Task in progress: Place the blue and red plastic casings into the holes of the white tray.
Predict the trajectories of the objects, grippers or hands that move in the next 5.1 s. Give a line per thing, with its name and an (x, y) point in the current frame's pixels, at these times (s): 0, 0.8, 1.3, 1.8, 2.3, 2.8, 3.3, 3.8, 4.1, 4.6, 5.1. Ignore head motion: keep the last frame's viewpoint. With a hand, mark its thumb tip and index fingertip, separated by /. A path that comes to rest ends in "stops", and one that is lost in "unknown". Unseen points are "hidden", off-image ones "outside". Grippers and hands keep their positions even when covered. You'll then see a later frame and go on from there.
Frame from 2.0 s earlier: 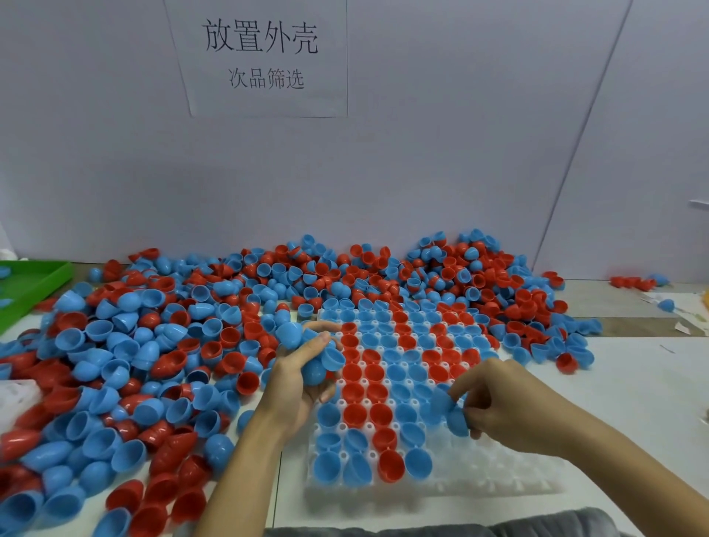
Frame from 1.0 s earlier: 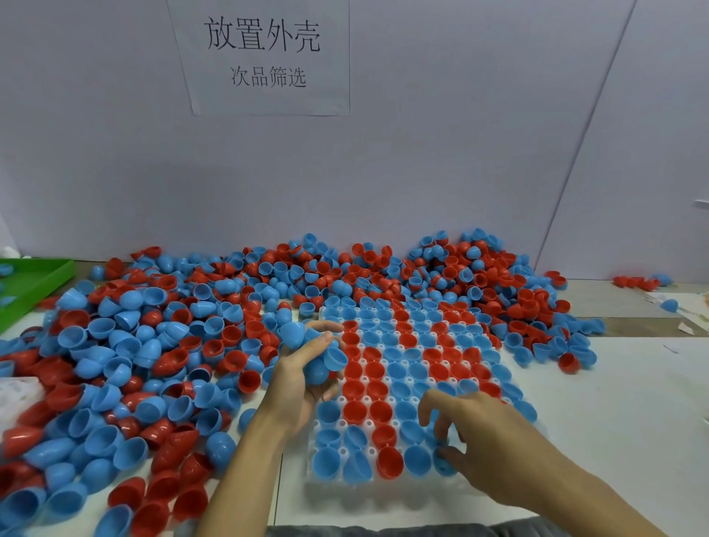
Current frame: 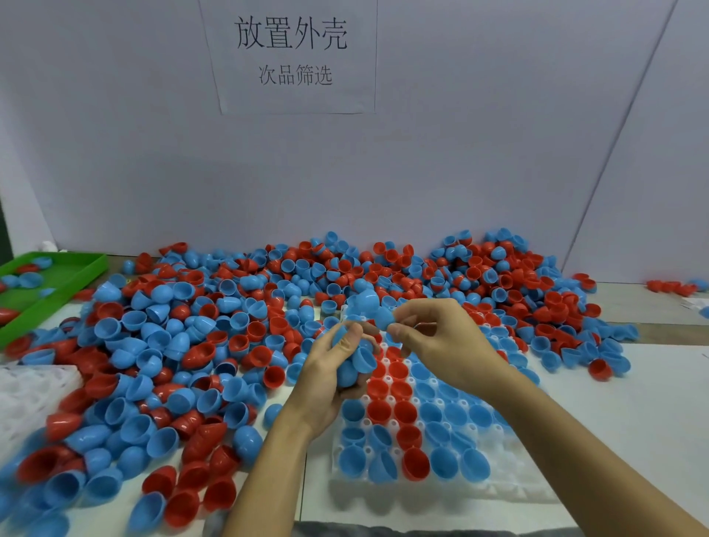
handful of blue casings: (352, 352) (352, 346) (354, 349) (352, 353) (353, 355) (355, 339) (356, 355) (356, 349) (370, 352) (368, 365) (370, 348)
pair of blue casings: (374, 310) (372, 331) (470, 376) (498, 456) stops
pair of blue casings: hidden hidden hidden hidden hidden (387, 343) (452, 347) (516, 457) (521, 453) stops
left hand: (363, 326)/(376, 336) (374, 328)/(375, 328) (360, 316)/(362, 324) (340, 307)/(377, 341) (349, 311)/(361, 331) (391, 349)/(375, 322) (370, 328)/(375, 316) (351, 336)/(365, 316) (370, 343)/(373, 319) (387, 345)/(383, 328) (390, 332)/(377, 324)
right hand: (388, 325)/(386, 328) (373, 318)/(380, 335) (457, 380)/(479, 386) (488, 455)/(484, 436) (485, 447)/(479, 434) (386, 342)/(394, 376) (452, 353)/(455, 363) (514, 457)/(504, 439) (479, 394)/(466, 381) (422, 333)/(407, 328) (407, 321)/(408, 330)

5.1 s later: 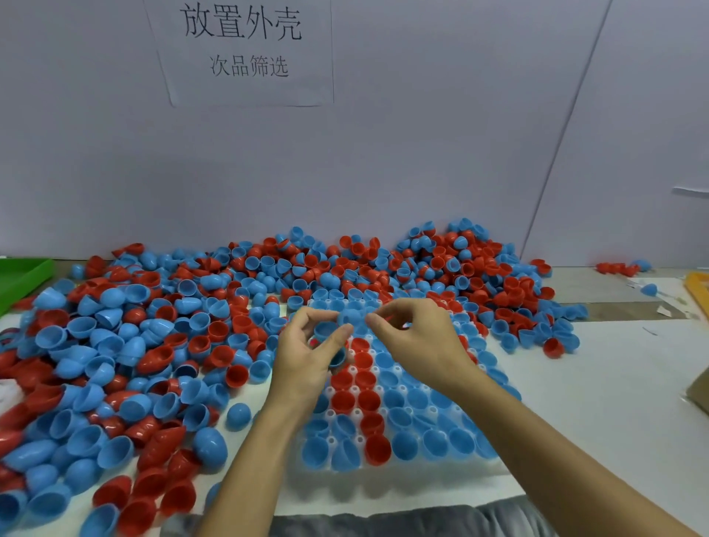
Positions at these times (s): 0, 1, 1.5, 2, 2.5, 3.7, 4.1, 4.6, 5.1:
handful of blue casings: (332, 341) (441, 350) (474, 354) hidden hidden hidden hidden hidden hidden
pair of blue casings: hidden hidden hidden (518, 362) (531, 433) (533, 435) (537, 426) (524, 373) (542, 407)
left hand: (351, 324)/(339, 316) (443, 344)/(458, 323) (484, 361)/(500, 350) (451, 369)/(476, 331) (363, 376)/(374, 356) (467, 422)/(460, 409) (410, 392)/(407, 390) (523, 380)/(517, 361) (490, 383)/(488, 349)
right hand: (367, 312)/(369, 321) (503, 384)/(493, 383) (478, 346)/(490, 384) (511, 360)/(514, 359) (538, 423)/(531, 425) (530, 425)/(517, 414) (537, 418)/(522, 416) (543, 364)/(535, 350) (534, 404)/(531, 401)

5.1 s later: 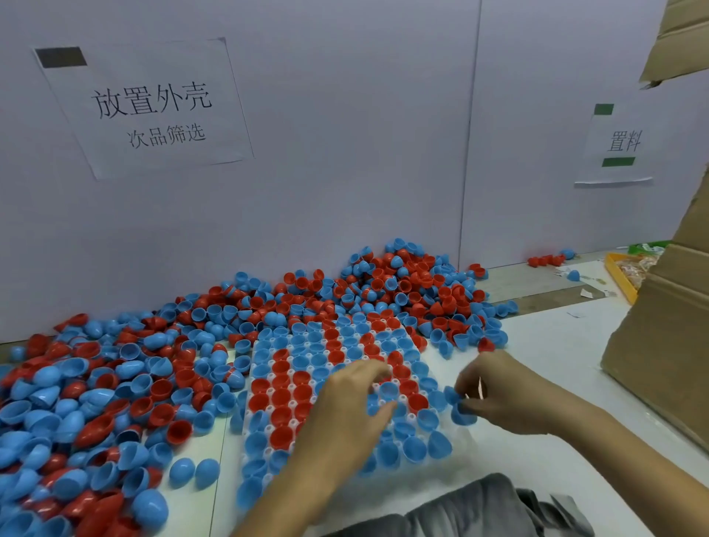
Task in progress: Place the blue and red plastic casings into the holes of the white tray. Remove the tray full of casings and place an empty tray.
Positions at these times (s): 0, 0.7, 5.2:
pair of blue casings: (459, 406) (444, 425) hidden
left hand: (401, 395)/(398, 363) (322, 443)/(332, 416) unknown
right hand: (451, 405)/(450, 403) (424, 412)/(415, 403) unknown

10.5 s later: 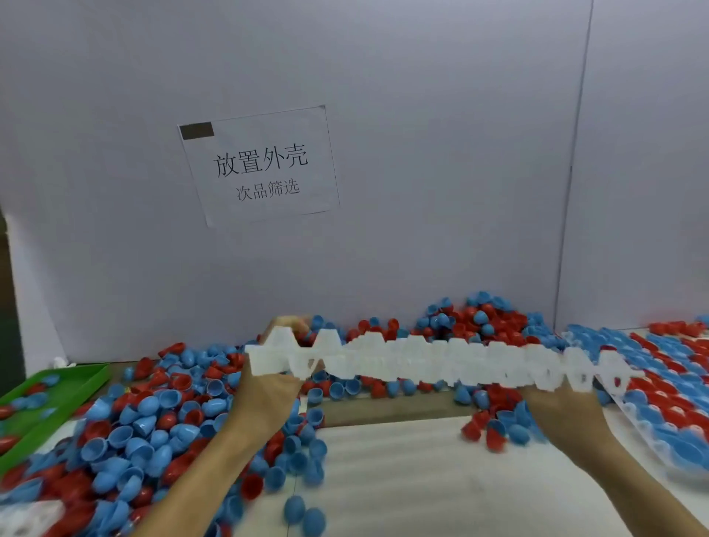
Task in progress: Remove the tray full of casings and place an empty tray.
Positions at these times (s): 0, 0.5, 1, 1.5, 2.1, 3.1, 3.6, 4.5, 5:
empty white tray: hidden (415, 411) (380, 417) (355, 448) (426, 480) (426, 478) (395, 408) (433, 494) (427, 479)

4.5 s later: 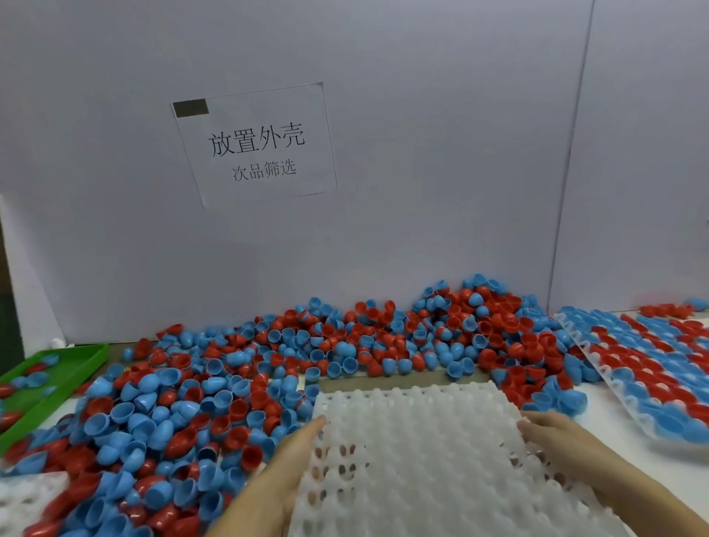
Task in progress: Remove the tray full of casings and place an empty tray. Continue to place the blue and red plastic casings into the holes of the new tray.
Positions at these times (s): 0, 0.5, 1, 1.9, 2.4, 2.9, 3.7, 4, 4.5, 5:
empty white tray: (427, 465) (421, 452) (413, 452) (411, 428) stops
pair of blue casings: hidden hidden hidden hidden hidden (340, 367) (355, 369) (369, 362) (369, 368) (368, 379)
handful of red and blue casings: hidden hidden hidden hidden hidden hidden hidden (252, 388) (261, 372) (266, 364)
left hand: (329, 423)/(340, 433) (351, 405)/(320, 379) (416, 459)/(398, 407) (309, 382)/(305, 399) (305, 343)/(309, 352) (352, 363)/(342, 358) (349, 356)/(354, 342) (288, 395)/(273, 354) (272, 384)/(275, 370) (264, 345)/(262, 334)
right hand: (516, 423)/(509, 434) (497, 404)/(495, 394) (406, 426)/(402, 392) (353, 402)/(362, 399) (354, 399)/(363, 399) (363, 355)/(358, 346) (359, 369)/(350, 362) (367, 361)/(366, 356) (364, 368)/(366, 364) (363, 377)/(363, 380)

